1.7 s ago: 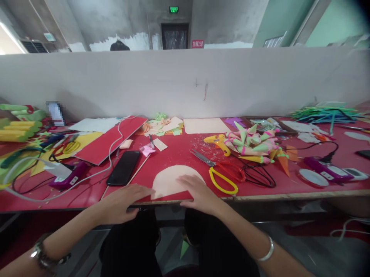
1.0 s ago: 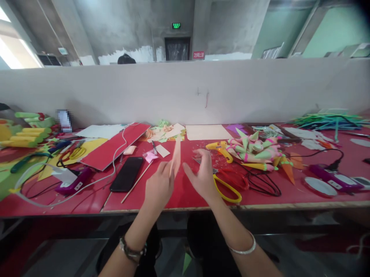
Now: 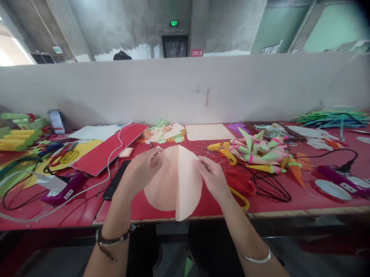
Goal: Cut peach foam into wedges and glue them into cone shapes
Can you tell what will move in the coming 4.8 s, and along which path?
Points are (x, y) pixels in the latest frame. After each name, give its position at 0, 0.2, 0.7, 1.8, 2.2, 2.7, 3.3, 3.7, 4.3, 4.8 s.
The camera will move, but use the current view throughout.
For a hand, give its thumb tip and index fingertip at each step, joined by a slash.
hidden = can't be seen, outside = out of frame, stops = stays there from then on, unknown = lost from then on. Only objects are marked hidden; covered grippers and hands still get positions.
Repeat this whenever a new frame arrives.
peach foam half-circle: (165, 183) (168, 184) (165, 194) (166, 169) (161, 176) (154, 160) (152, 162) (175, 168) (152, 146) (156, 153)
peach foam wedge: (188, 183) (188, 186) (191, 193) (196, 170) (195, 176) (203, 163) (190, 168) (209, 159) (208, 146) (212, 149)
left hand: (162, 161)/(164, 156) (167, 155)/(170, 142) (169, 151)/(158, 164) (162, 163)/(157, 171) (152, 156)/(147, 170) (145, 156)/(143, 168) (147, 160)/(147, 155) (177, 175)/(175, 163) (151, 159)/(152, 157) (143, 156)/(143, 164)
right hand: (196, 163)/(192, 166) (194, 164)/(192, 171) (194, 164)/(193, 173) (204, 162)/(203, 159) (206, 160)/(207, 169) (217, 157)/(217, 167) (195, 172)/(193, 167) (218, 154)/(209, 152) (213, 159)/(208, 158) (226, 157)/(221, 155)

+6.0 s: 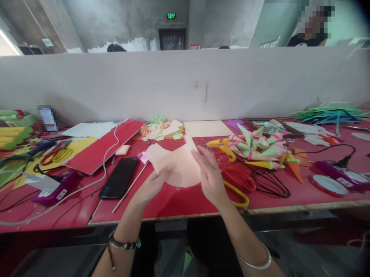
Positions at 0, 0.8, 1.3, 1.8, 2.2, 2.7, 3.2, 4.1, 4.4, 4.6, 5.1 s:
peach foam wedge: (182, 165) (187, 177) (187, 176) (186, 177) (186, 178) (184, 186) (182, 195) (183, 202) (182, 200) (172, 190) (179, 199)
left hand: (174, 169)/(178, 172) (181, 172)/(184, 182) (187, 177)/(190, 179) (186, 177)/(188, 178) (184, 175)/(183, 184) (178, 184)/(171, 193) (184, 185)/(166, 193) (183, 182)/(171, 192) (181, 177)/(170, 187) (169, 170)/(157, 180) (182, 175)/(170, 187)
right hand: (201, 167)/(192, 151) (195, 166)/(189, 159) (193, 167)/(187, 166) (191, 171)/(187, 168) (191, 172)/(187, 169) (186, 178)/(193, 185) (184, 183)/(195, 188) (184, 181)/(190, 191) (183, 181)/(189, 191) (191, 176)/(190, 183) (185, 177)/(184, 183)

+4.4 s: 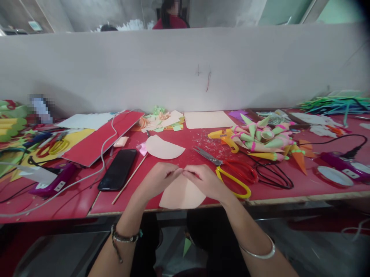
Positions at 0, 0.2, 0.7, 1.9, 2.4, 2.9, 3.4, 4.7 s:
peach foam wedge: (182, 192) (172, 182) (179, 191) (176, 192) (180, 181) (183, 189) (179, 181) (187, 160)
left hand: (181, 169)/(169, 179) (168, 162)/(156, 172) (182, 167)/(169, 179) (176, 170)/(177, 173) (167, 165)/(171, 163) (184, 171)/(180, 176) (174, 166)/(175, 168) (179, 170)/(173, 179)
right hand: (183, 173)/(189, 183) (191, 168)/(190, 175) (185, 169)/(184, 175) (185, 172)/(186, 181) (195, 167)/(192, 174) (192, 172)/(190, 176) (194, 166)/(191, 170) (190, 168)/(192, 153)

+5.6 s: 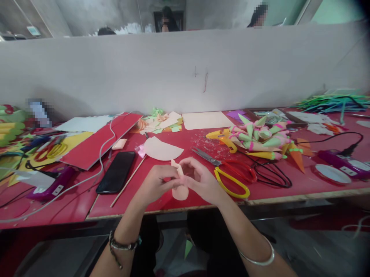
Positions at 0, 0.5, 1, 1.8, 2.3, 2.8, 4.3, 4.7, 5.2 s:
peach foam wedge: (180, 183) (193, 161) (189, 176) (192, 166) (201, 165) (206, 160) (152, 149) (134, 153) (137, 158)
peach foam wedge: hidden (170, 163) (171, 188) (168, 181) (170, 173) (160, 161) (155, 151) (136, 154) (139, 159)
left hand: (185, 179)/(178, 190) (162, 165)/(160, 170) (169, 157)/(171, 167) (164, 154)/(164, 166) (161, 164)/(158, 171) (146, 156)/(143, 168) (157, 162)/(155, 178) (135, 163)/(133, 179) (137, 166)/(133, 177)
right hand: (180, 177)/(179, 169) (208, 152)/(207, 161) (198, 159)/(195, 166) (204, 154)/(204, 164) (216, 149)/(212, 156) (224, 145)/(220, 152) (182, 153)/(182, 144) (166, 154)/(165, 154) (165, 155)/(167, 151)

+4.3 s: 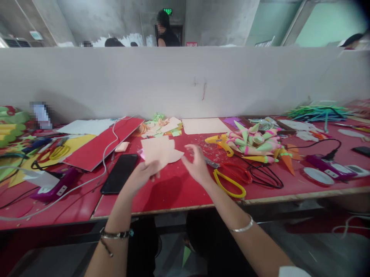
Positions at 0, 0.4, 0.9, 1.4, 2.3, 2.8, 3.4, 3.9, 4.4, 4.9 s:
peach foam half-circle: (175, 155) (169, 150) (165, 149) (173, 168) (166, 174) (142, 156) (148, 159) (163, 167) (176, 157) (176, 158)
peach foam wedge: (156, 152) (138, 155) (140, 160) (141, 163) (148, 164) (154, 165) stops
peach foam wedge: (159, 153) (140, 156) (142, 161) (142, 164) (156, 163) (165, 163) stops
small peach foam scrap: hidden hidden hidden (159, 147) (157, 145) (156, 144) (173, 123) hidden hidden hidden
left hand: (162, 163)/(159, 178) (141, 164)/(138, 179) (142, 167)/(137, 177) (142, 165)/(140, 163) (160, 173)/(161, 178) (132, 160)/(134, 158) (145, 166)/(142, 173) (159, 167)/(155, 178) (166, 162)/(171, 162) (173, 164)/(173, 174)
right hand: (184, 156)/(184, 147) (168, 156)/(167, 157) (166, 158)/(168, 154) (168, 197)/(172, 176) (176, 140)/(170, 135) (155, 146)/(156, 144) (167, 126)/(169, 126) (170, 147)/(174, 153) (196, 161)/(186, 150) (182, 179)/(172, 160)

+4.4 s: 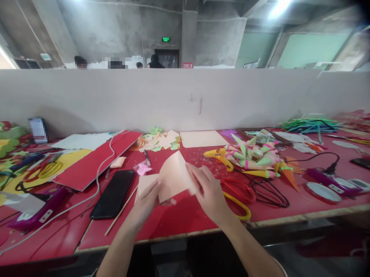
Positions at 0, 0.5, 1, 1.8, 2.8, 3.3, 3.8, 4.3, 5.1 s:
peach foam half-circle: (175, 176) (176, 177) (187, 182) (181, 188) (181, 206) (182, 214) (182, 209) (181, 216) (187, 220)
left hand: (165, 182)/(170, 180) (172, 183)/(172, 194) (180, 188)/(182, 204) (185, 195)/(184, 217) (172, 191)/(171, 182) (172, 194)/(170, 201) (157, 188)/(161, 186) (177, 202)/(172, 212) (175, 199)/(175, 204)
right hand: (196, 180)/(185, 167) (182, 200)/(171, 179) (190, 180)/(185, 176) (184, 189)/(184, 193) (190, 188)/(189, 192) (183, 195)/(184, 201) (191, 192)/(190, 198) (183, 200)/(182, 204) (182, 200)/(187, 209)

